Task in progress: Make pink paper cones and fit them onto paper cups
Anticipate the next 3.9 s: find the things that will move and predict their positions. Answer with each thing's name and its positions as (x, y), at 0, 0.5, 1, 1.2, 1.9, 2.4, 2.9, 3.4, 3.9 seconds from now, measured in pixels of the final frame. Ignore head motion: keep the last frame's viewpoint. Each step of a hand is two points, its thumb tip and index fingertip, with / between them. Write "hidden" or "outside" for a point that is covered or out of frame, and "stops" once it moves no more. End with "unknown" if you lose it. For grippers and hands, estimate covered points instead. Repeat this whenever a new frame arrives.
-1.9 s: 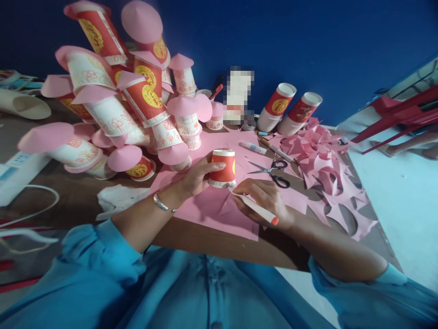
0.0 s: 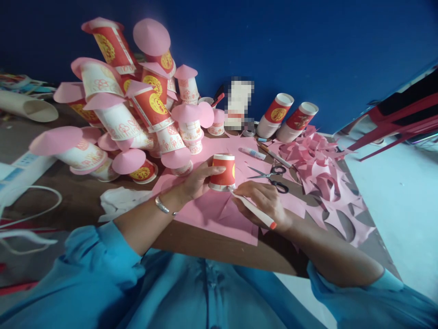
right hand: (235, 197)/(234, 197) (236, 196)/(233, 195) (235, 195)/(235, 197) (236, 198)/(234, 198) (232, 205)/(230, 202) (236, 198)/(234, 196) stops

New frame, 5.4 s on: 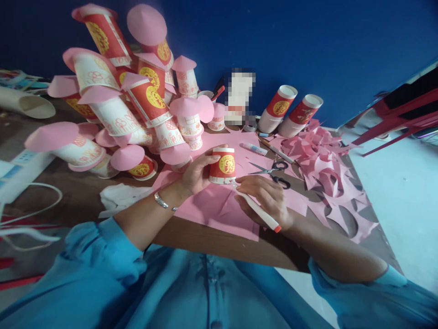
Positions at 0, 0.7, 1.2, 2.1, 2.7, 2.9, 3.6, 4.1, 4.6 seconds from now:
left hand: (220, 156)/(228, 149) (224, 159)/(230, 153) stops

